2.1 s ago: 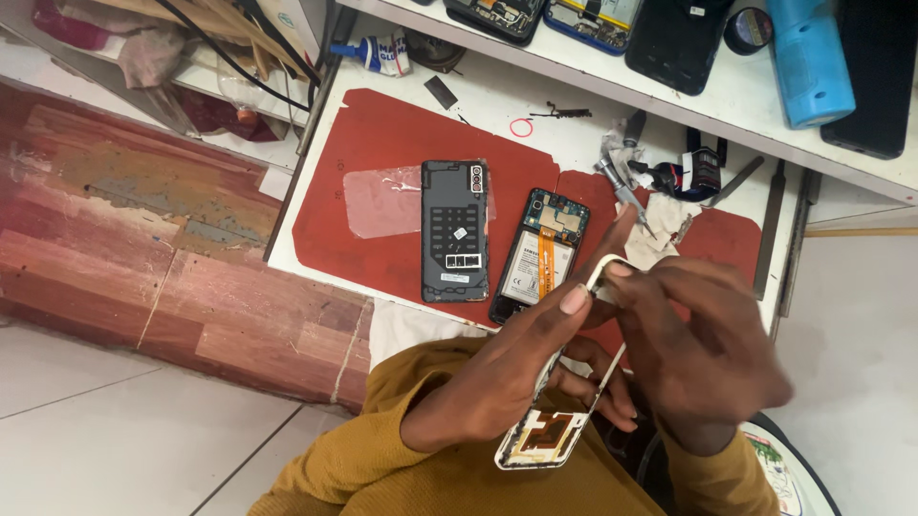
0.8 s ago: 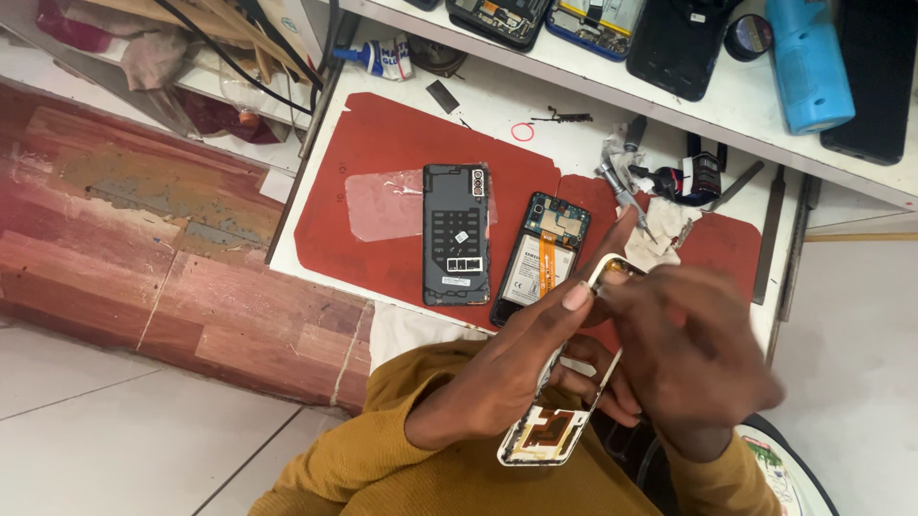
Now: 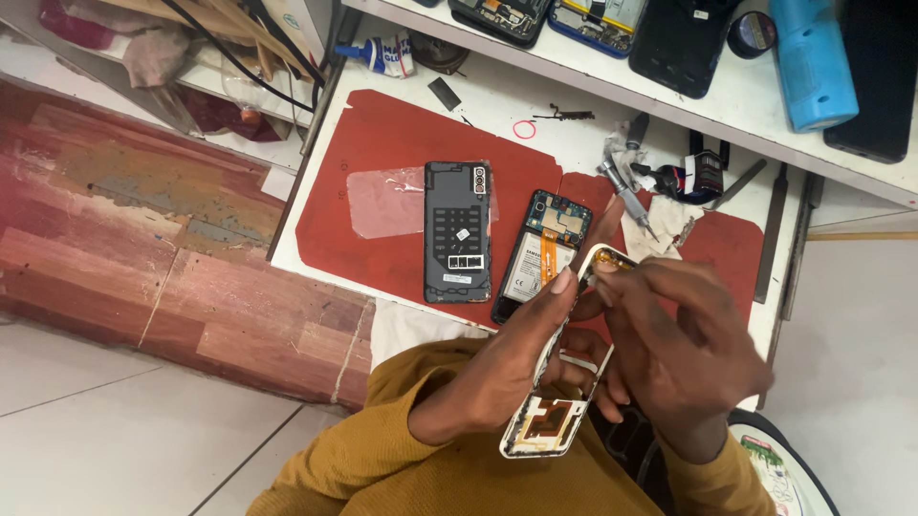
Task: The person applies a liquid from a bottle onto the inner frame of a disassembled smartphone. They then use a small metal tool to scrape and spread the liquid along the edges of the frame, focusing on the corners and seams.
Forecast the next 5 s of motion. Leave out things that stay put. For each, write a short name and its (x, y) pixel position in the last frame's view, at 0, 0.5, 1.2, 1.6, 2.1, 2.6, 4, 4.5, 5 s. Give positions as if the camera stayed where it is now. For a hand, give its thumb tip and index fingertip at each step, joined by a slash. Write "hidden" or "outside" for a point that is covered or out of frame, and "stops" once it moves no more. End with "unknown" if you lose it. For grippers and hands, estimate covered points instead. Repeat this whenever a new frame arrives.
white smartphone inner frame: (569, 353) (571, 352) (570, 350) (567, 351) (566, 342) (549, 272) (543, 268) (541, 274) (542, 284)
left hand: (560, 274)/(623, 284) (560, 271)/(631, 305) (556, 274)/(623, 318) (557, 271)/(624, 317) (552, 268)/(621, 315) (543, 204)/(602, 243) (544, 205)/(590, 244) (542, 213)/(585, 234) (536, 220)/(577, 235)
right hand: (605, 289)/(614, 272) (604, 296)/(617, 279) (595, 300)/(603, 285) (587, 305)/(597, 288) (592, 302)/(596, 281) (582, 220)/(594, 200) (578, 231)/(585, 212) (575, 241)/(582, 223) (561, 261)/(567, 244)

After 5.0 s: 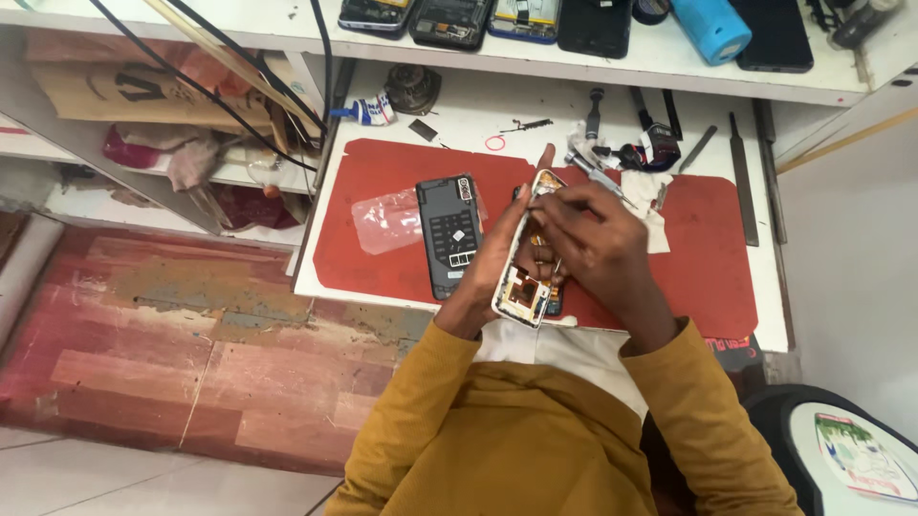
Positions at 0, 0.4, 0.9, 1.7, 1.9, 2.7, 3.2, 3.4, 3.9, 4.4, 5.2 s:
left hand: (518, 188)/(561, 202) (518, 185)/(561, 208) (520, 186)/(562, 202) (529, 189)/(565, 167) (529, 185)/(563, 168) (517, 185)/(553, 185) stops
right hand: (543, 208)/(544, 190) (543, 210)/(544, 192) (556, 194)/(557, 175) (561, 192)/(566, 177) (555, 196)/(558, 181) (544, 204)/(545, 188) (535, 221)/(536, 203) (536, 217)/(540, 200) (538, 236)/(536, 221) (531, 249)/(529, 232) (525, 255)/(522, 239)

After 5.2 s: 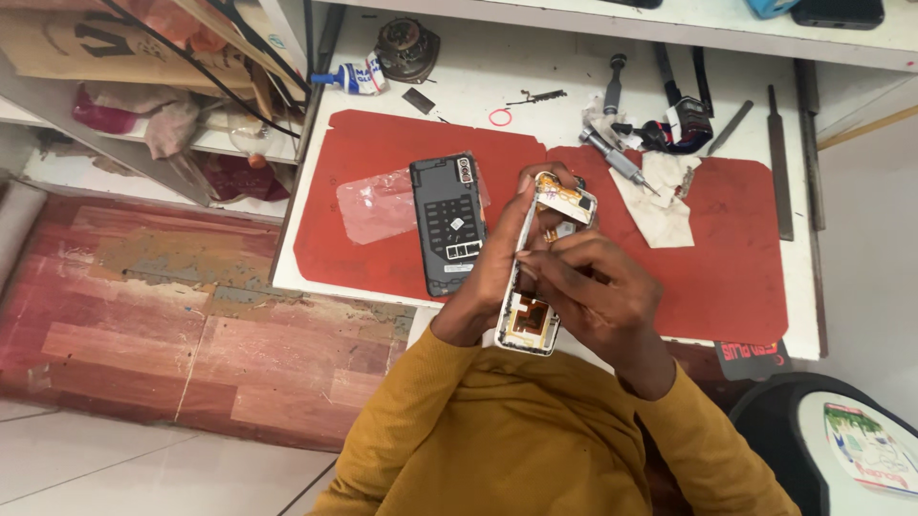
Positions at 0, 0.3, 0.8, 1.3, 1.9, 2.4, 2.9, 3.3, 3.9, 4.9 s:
right hand: (535, 268)/(533, 251) (537, 260)/(535, 245) (534, 263)/(534, 247) (565, 241)/(560, 219) (562, 230)/(567, 208) (540, 263)/(544, 241) (533, 271)/(538, 253) (546, 266)/(550, 247) (547, 262)/(549, 241) (540, 252)/(545, 231)

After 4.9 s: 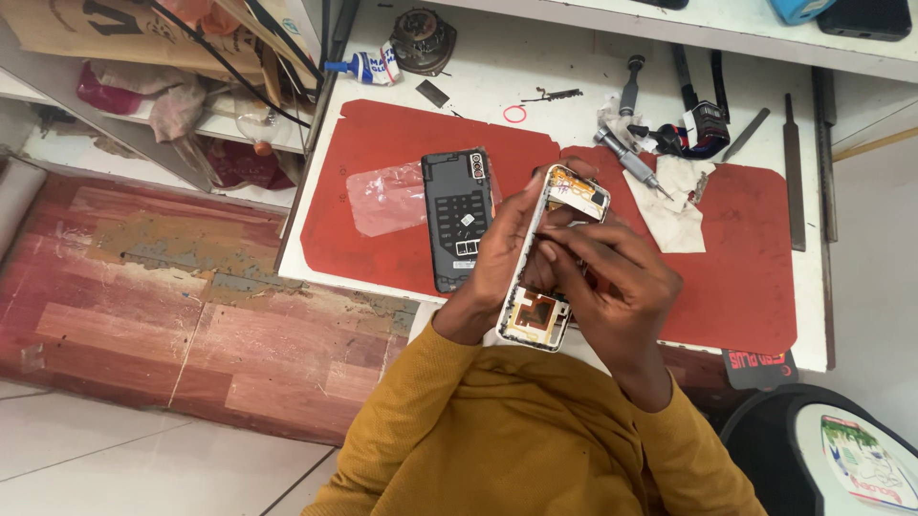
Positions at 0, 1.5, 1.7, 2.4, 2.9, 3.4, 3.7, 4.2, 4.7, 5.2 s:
small thin metal scraping tool: (545, 236) hidden hidden hidden hidden hidden (553, 263) (541, 255) (540, 268) (538, 279)
left hand: (533, 172)/(591, 176) (536, 193)/(580, 202) (544, 182)/(585, 203) (540, 192)/(564, 218) (542, 189)/(583, 206) (542, 182)/(584, 189) (538, 180)/(595, 196) (537, 182)/(589, 186) stops
right hand: (552, 247)/(559, 227) (545, 269)/(544, 250) (550, 258)/(547, 240) (552, 258)/(550, 241) (545, 272)/(542, 254) (547, 260)/(544, 243) (555, 276)/(554, 257) (549, 268)/(551, 246) (546, 281)/(548, 264) (543, 282)/(548, 265)

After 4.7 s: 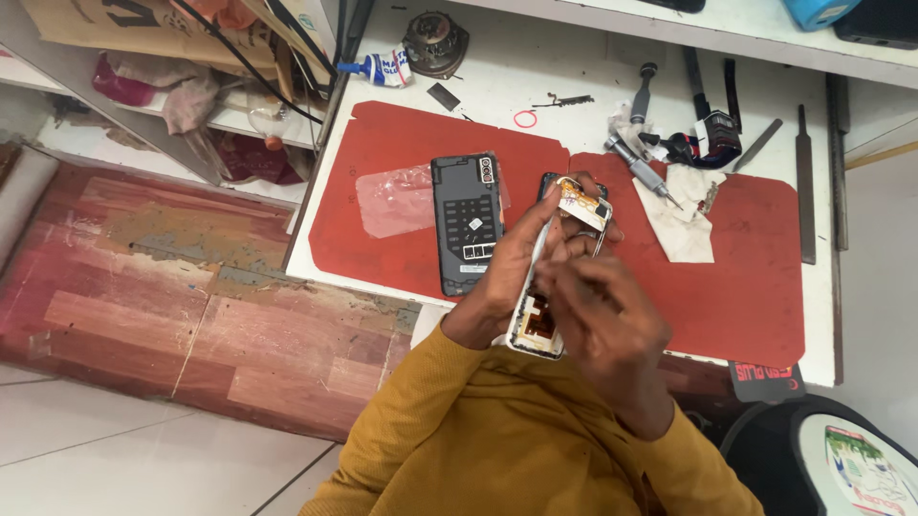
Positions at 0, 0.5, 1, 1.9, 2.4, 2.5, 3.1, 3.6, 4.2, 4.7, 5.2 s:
white smartphone inner frame: (558, 268) (556, 266) (551, 266) (554, 254) (555, 241) (553, 241) (553, 241) (555, 241) (550, 239) (556, 244) (561, 243)
small thin metal scraping tool: (542, 269) (540, 280) (525, 296) (529, 284) (531, 277) (530, 278) (523, 279) hidden hidden hidden hidden
left hand: (547, 186)/(595, 194) (543, 181)/(591, 192) (538, 181)/(584, 191) (529, 175)/(572, 155) (535, 181)/(580, 144) (535, 177)/(577, 145) (534, 167)/(579, 145) (539, 166)/(580, 142) (537, 164)/(576, 143) (543, 168)/(584, 164) (552, 167)/(593, 175)
right hand: (548, 282)/(551, 265) (545, 283)/(551, 267) (539, 295)/(539, 282) (556, 297)/(561, 279) (537, 287)/(544, 269) (539, 288)/(544, 270) (531, 291)/(534, 272) (531, 297)/(532, 280) (532, 298)/(529, 284) (546, 281)/(540, 266) (550, 284)/(547, 267)

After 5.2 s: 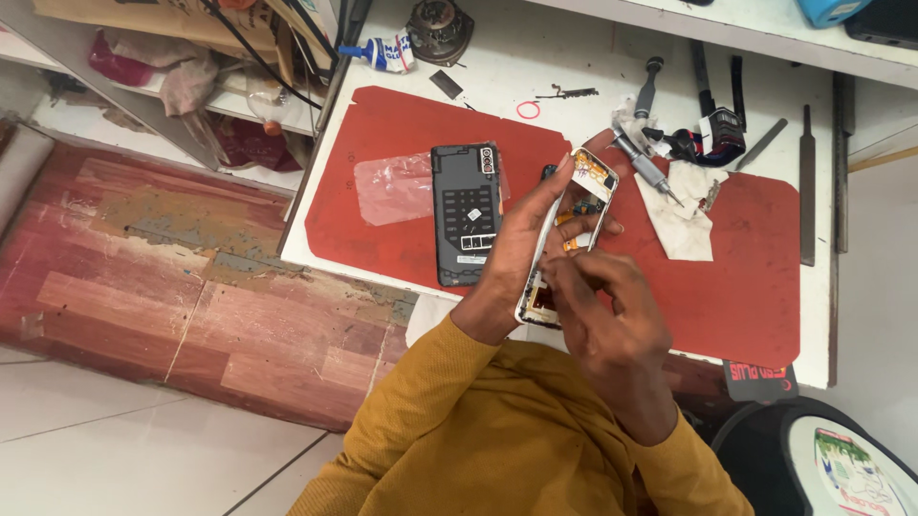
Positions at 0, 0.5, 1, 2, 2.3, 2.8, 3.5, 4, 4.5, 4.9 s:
white smartphone inner frame: (567, 239) (565, 238) (564, 238) (564, 238) (563, 236) (563, 245) (584, 207) (598, 201) stops
small thin metal scraping tool: hidden hidden hidden hidden (549, 287) (555, 264) (602, 231) (570, 228) hidden hidden
left hand: (561, 162)/(601, 171) (562, 159)/(603, 163) (559, 161)/(601, 162) (557, 161)/(598, 149) (551, 164)/(596, 151) (530, 187)/(590, 151) (540, 201)/(607, 172) (546, 189)/(593, 155) (551, 194)/(589, 161) (556, 195)/(592, 164)
right hand: (555, 281)/(552, 263) (546, 289)/(545, 273) (552, 273)/(552, 257) (545, 282)/(548, 271) (555, 296)/(565, 282) (566, 274)/(577, 262) (627, 227)/(630, 224) (577, 245)/(592, 222) (555, 268)/(559, 254) (554, 269)/(560, 255)

